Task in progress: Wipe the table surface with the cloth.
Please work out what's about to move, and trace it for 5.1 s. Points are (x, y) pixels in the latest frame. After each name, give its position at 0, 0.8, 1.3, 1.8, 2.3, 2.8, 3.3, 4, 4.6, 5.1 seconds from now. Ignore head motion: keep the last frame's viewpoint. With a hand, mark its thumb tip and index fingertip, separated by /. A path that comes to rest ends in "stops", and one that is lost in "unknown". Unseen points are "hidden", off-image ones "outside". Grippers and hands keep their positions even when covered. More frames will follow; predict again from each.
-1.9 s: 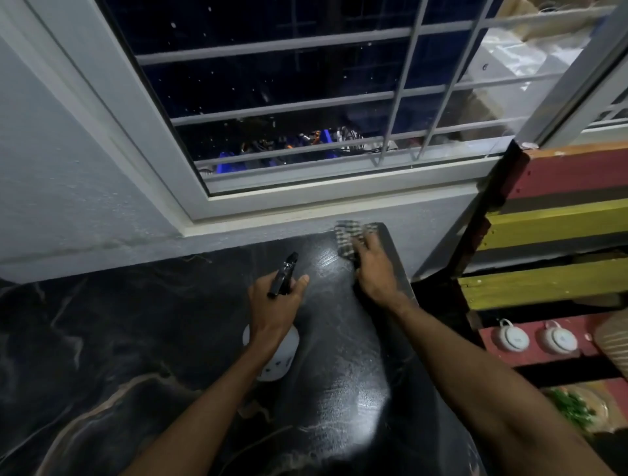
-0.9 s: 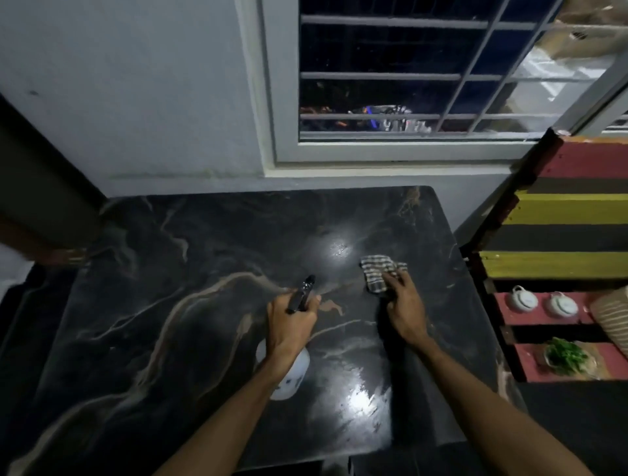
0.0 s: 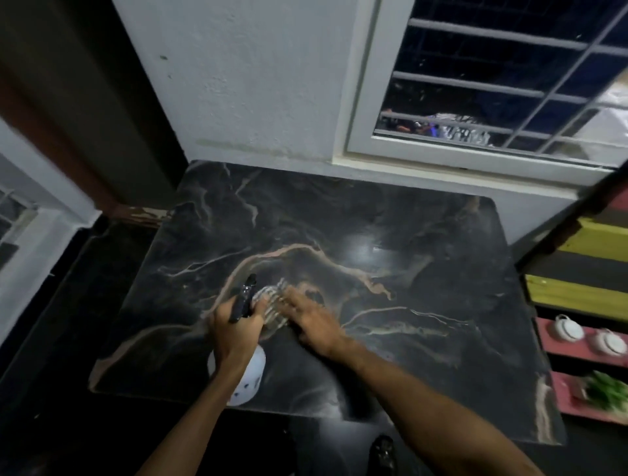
white spray bottle with black nozzle: (238, 353) (467, 446) outside outside (191, 466) outside (75, 421) (108, 326) (100, 249) (133, 223)
checkered cloth: (274, 302) (527, 369) (531, 378) (385, 383) (234, 351) (112, 353) (168, 260) (138, 240) (172, 177) (221, 162)
left hand: (264, 296)/(257, 316) (496, 388)/(482, 409) (473, 425)/(471, 456) (352, 429)/(336, 460) (213, 388)/(209, 415) (97, 403)/(101, 425) (92, 347)/(95, 365) (124, 268)/(126, 281) (123, 204)/(119, 221) (159, 182)/(153, 196)
right hand: (305, 325)/(277, 297) (549, 417)/(531, 376) (547, 429)/(532, 383) (389, 417)/(382, 385) (266, 374)/(242, 344) (152, 371)/(116, 352) (186, 283)/(172, 262) (153, 248)/(139, 233) (182, 197)/(173, 177) (233, 181)/(228, 161)

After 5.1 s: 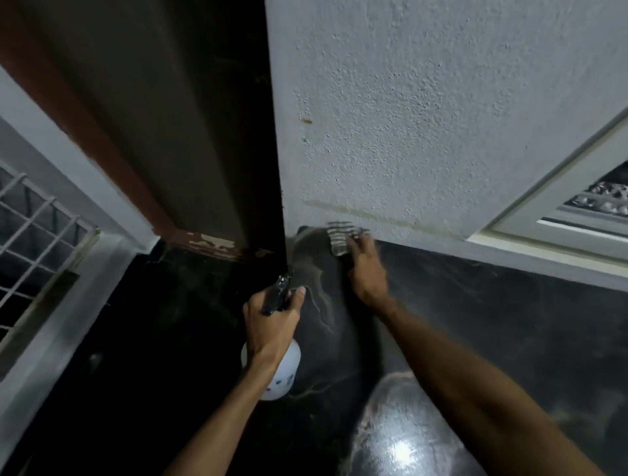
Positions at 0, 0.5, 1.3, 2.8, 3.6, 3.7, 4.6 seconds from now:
white spray bottle with black nozzle: (273, 348) (340, 354) outside outside (554, 411) (557, 410) outside
checkered cloth: (344, 238) (452, 279) (520, 317) outside (482, 294) (521, 284) (606, 365)
left hand: (300, 287)/(295, 309) (372, 297)/(367, 323) (453, 397)/(452, 422) (623, 467)/outside (558, 344)/(557, 366) (562, 344)/(561, 364) (611, 414)/(594, 442)
right hand: (359, 263)/(353, 236) (455, 317)/(453, 284) (519, 338)/(511, 319) outside (501, 317)/(485, 291) (536, 308)/(525, 281) (619, 406)/(602, 368)

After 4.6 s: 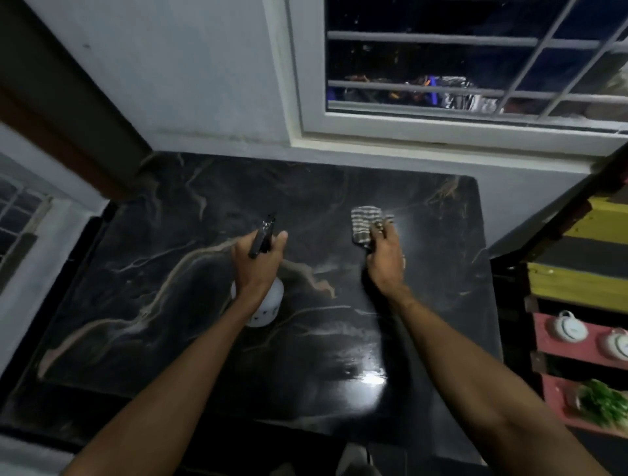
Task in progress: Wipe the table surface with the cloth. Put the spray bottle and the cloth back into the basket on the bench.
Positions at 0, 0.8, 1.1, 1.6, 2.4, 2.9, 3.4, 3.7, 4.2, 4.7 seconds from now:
white spray bottle with black nozzle: (258, 284) (206, 370) (279, 401) (385, 411) (369, 303) (350, 221) (388, 256) (484, 297) outside outside
checkered cloth: (370, 225) (367, 327) (380, 374) (493, 394) (434, 258) (424, 178) (461, 276) (533, 328) outside outside
left hand: (283, 230)/(275, 253) (238, 313)/(234, 331) (316, 345)/(304, 364) (421, 352)/(407, 376) (395, 256)/(383, 278) (376, 184)/(367, 203) (421, 216)/(407, 237) (527, 256)/(501, 278) outside outside
right hand: (376, 255)/(371, 229) (367, 368)/(366, 335) (393, 426)/(389, 378) (501, 458)/(497, 403) (440, 280)/(436, 252) (438, 205)/(431, 177) (473, 323)/(464, 279) (564, 370)/(539, 331) outside outside

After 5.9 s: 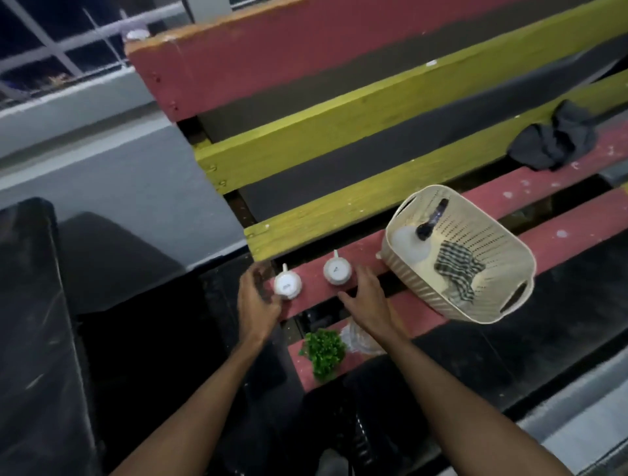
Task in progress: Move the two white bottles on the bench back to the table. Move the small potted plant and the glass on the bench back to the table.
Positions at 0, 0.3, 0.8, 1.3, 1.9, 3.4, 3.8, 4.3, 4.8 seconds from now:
small white cup-like bottle with handle: (287, 285) (289, 284) (155, 329) outside outside outside stops
small white cup-like bottle with handle: (338, 270) (336, 269) (240, 285) outside outside outside stops
left hand: (278, 295)/(262, 266) (303, 297)/(283, 273) (182, 344)/(155, 314) outside outside outside (182, 436)/(166, 357) (323, 399)/(304, 339) (323, 363)/(316, 338)
right hand: (339, 295)/(349, 270) (324, 287)/(343, 260) (219, 304)/(239, 269) outside outside outside (271, 400)/(285, 372) (383, 352)/(398, 337) (387, 342)/(388, 330)

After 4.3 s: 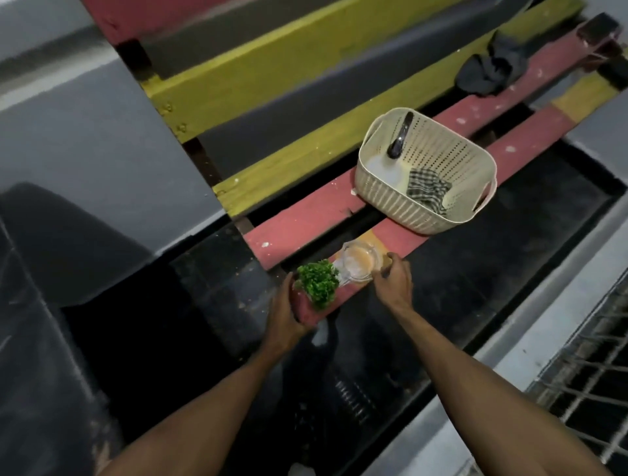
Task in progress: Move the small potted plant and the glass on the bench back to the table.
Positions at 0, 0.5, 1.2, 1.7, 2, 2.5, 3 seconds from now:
small green potted plant: (317, 283) (319, 279) outside outside outside outside outside
clear glass dish: (360, 261) (359, 261) outside outside outside outside outside
left hand: (325, 323)/(296, 276) (319, 297)/(308, 275) outside outside outside outside outside
right hand: (373, 274)/(385, 259) (375, 267)/(374, 256) (17, 395)/(11, 362) outside outside outside outside

